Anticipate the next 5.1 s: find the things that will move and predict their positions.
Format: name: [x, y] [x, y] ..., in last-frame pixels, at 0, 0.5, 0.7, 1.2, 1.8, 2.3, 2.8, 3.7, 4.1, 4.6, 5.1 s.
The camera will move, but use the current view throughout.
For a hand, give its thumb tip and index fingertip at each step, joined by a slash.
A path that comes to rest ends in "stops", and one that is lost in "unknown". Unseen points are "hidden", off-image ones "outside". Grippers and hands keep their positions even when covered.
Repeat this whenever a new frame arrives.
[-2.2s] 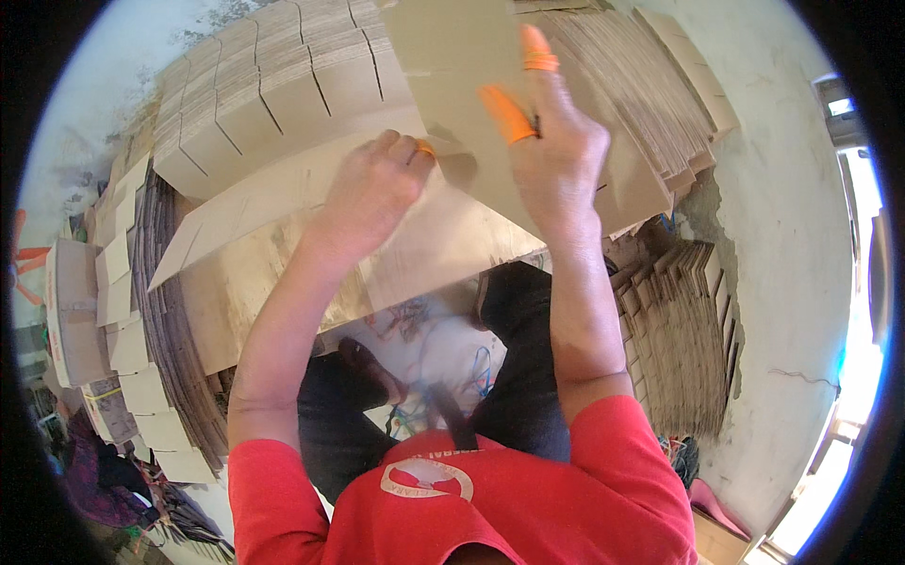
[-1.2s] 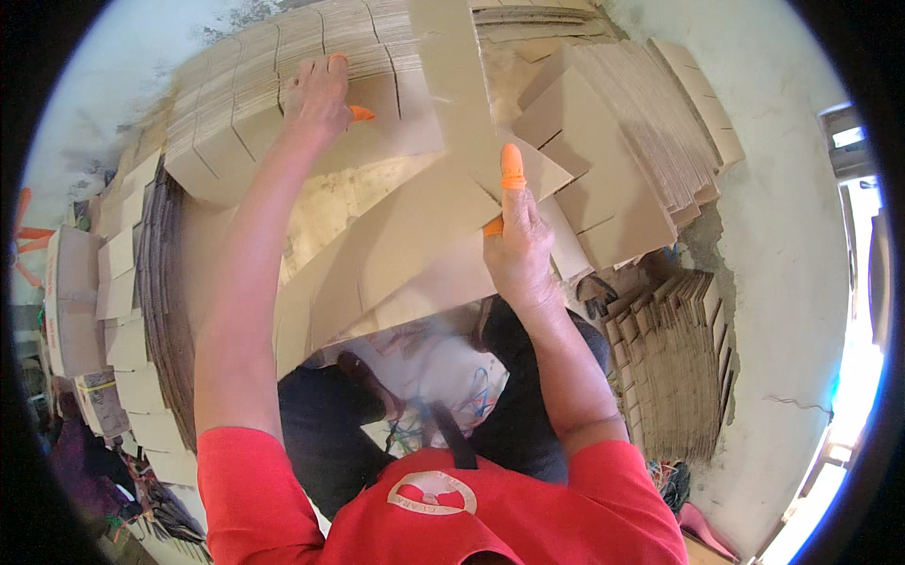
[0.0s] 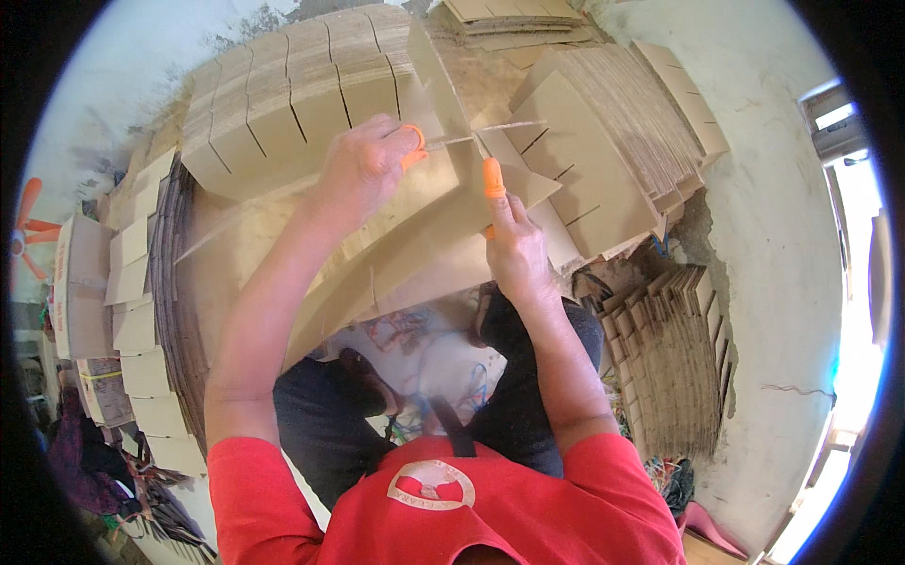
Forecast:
long slotted cardboard strip: [396, 264] [422, 255] [428, 251] [425, 266] [427, 283] [414, 292] [436, 299] [414, 304] [402, 308] [381, 322] [381, 322]
short slotted cardboard sheet: [452, 113] [448, 104] [449, 106] [447, 105] [452, 108] [470, 164] [497, 203] stops
long slotted cardboard strip: [325, 177] [397, 193] [397, 189] [389, 210] [386, 235] [404, 235] [351, 278] stops
long slotted cardboard strip: [300, 130] [300, 130] [300, 125] [284, 155] [281, 161] [317, 172] [343, 218] [343, 218] [343, 218] [343, 218] [276, 245]
short slotted cardboard sheet: [587, 158] [587, 158] [587, 158] [587, 158] [587, 158] [587, 158] [587, 158] [609, 132] [474, 169] [457, 182] [448, 203]
left hand: [416, 153]/[406, 143] [364, 100]/[352, 73] [357, 94]/[351, 77] [357, 93]/[359, 80] [361, 100]/[364, 90] [399, 131]/[387, 119] [367, 323]/[360, 275] [368, 303]/[351, 300] [375, 298]/[363, 296] [357, 228]/[339, 216] [339, 187]/[327, 187]
right hand: [502, 226]/[493, 163] [495, 240]/[494, 176] [495, 239]/[493, 177] [500, 242]/[495, 184] [513, 253]/[506, 193] [513, 258]/[498, 200] [562, 230]/[571, 180] [664, 152]/[676, 138] [572, 203]/[572, 156] [549, 210]/[543, 158] [532, 234]/[516, 193]

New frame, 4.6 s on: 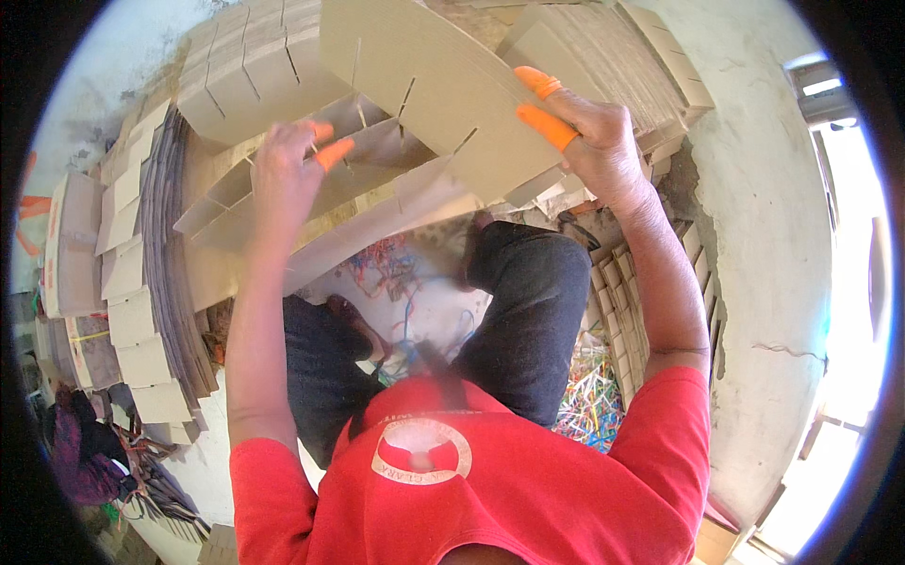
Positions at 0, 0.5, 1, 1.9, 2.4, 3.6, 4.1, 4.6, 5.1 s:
long slotted cardboard strip: [368, 229] [368, 229] [368, 229] [396, 208] [372, 224] [382, 214] [373, 222] [357, 229] [347, 242]
long slotted cardboard strip: [254, 172] [266, 172] [270, 156] [291, 152] stops
short slotted cardboard sheet: [441, 92] [433, 115] [423, 129] [427, 147] stops
short slotted cardboard sheet: [559, 64] [559, 64] [559, 64] [567, 91] [417, 101] [365, 174] stops
short slotted cardboard sheet: hidden hidden hidden hidden hidden [559, 68] [562, 89] [584, 44] [306, 145]
left hand: [346, 147]/[329, 137] [329, 120]/[318, 119] [333, 112]/[324, 106] [366, 245]/[347, 200] [360, 231]/[355, 214] [358, 220]/[352, 201] [341, 232]/[331, 211] [327, 240]/[313, 224] [328, 236]/[323, 225]
right hand: [528, 115]/[520, 68] [513, 143]/[497, 103] [478, 156]/[449, 130] [636, 105]/[641, 93] [513, 111]/[501, 40] [519, 117]/[514, 82] [615, 102]/[624, 100] [624, 43]/[636, 31] [386, 153]/[356, 91]

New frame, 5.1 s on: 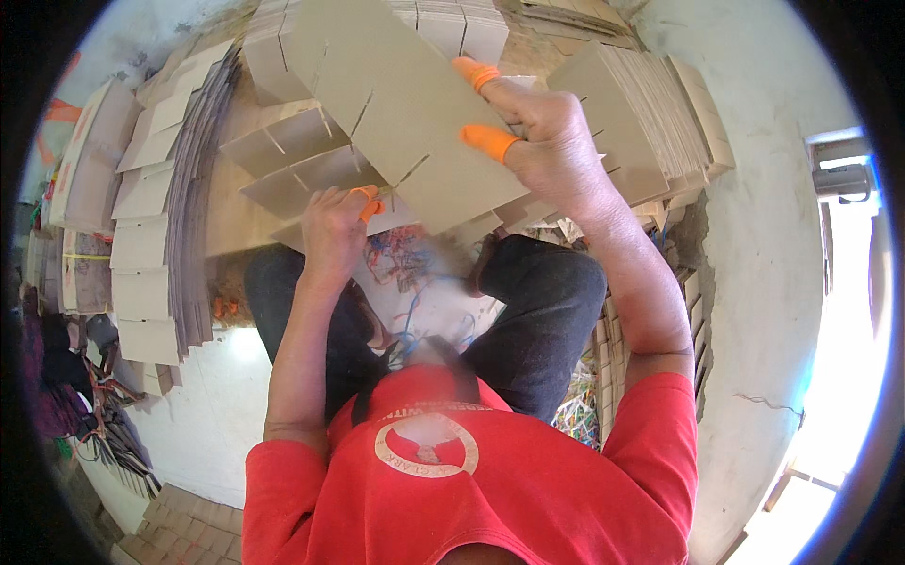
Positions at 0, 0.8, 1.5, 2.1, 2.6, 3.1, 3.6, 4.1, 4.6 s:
long slotted cardboard strip: [392, 215] [389, 213] [414, 202] [406, 203] [396, 205] [400, 208] [404, 210] [408, 213] [387, 184]
short slotted cardboard sheet: [403, 106] [366, 136] [361, 164] [361, 164] [361, 164] hidden hidden hidden hidden
short slotted cardboard sheet: [608, 127] [608, 127] [608, 127] [611, 121] [522, 83] [298, 154] [301, 166] [308, 185] hidden
left hand: [373, 206]/[371, 194] [363, 207]/[370, 195] [371, 211]/[366, 180] [334, 226]/[317, 193] [301, 231]/[298, 210] [309, 223]/[308, 213] [310, 218]/[310, 204] [312, 218]/[301, 178] [316, 170]/[325, 117]
right hand: [471, 135]/[460, 73] [411, 171]/[404, 157] [579, 127]/[582, 100] [656, 147]/[658, 147] [590, 71]/[615, 25] [356, 143]/[344, 102] [328, 171]/[324, 158] [350, 153]/[356, 142] [436, 167]/[443, 155]

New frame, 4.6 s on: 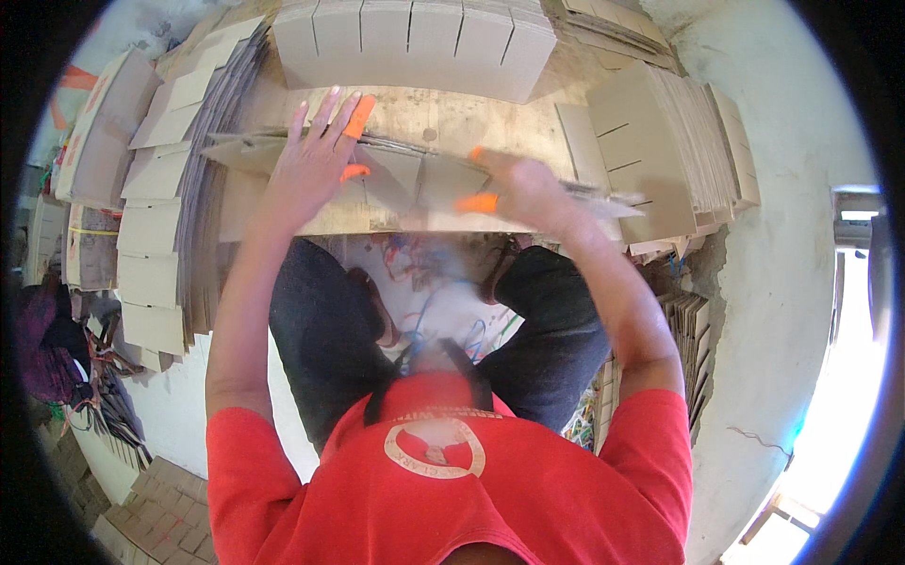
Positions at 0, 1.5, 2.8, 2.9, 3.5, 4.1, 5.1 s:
long slotted cardboard strip: [421, 184] [188, 153] hidden hidden hidden hidden hidden
short slotted cardboard sheet: [636, 153] [662, 137] [607, 73] [607, 74] [571, 56] stops
long slotted cardboard strip: [410, 49] [410, 49] [413, 87] [413, 87] [415, 101] [471, 150] [485, 162]
long slotted cardboard strip: hidden hidden [447, 28] [447, 28] [447, 28] [447, 28] [409, 52]
left hand: [349, 162]/[365, 108] [308, 82]/[295, 53] [480, 83]/[491, 82] [481, 84]/[491, 82] [502, 119]/[513, 110] [509, 77]/[499, 41] [483, 47]/[489, 49]
right hand: [477, 175]/[484, 163] [703, 176]/[712, 183] [618, 122]/[651, 98] [617, 123]/[651, 99] [568, 138]/[591, 97] [567, 158]/[593, 106] [576, 165]/[603, 107]

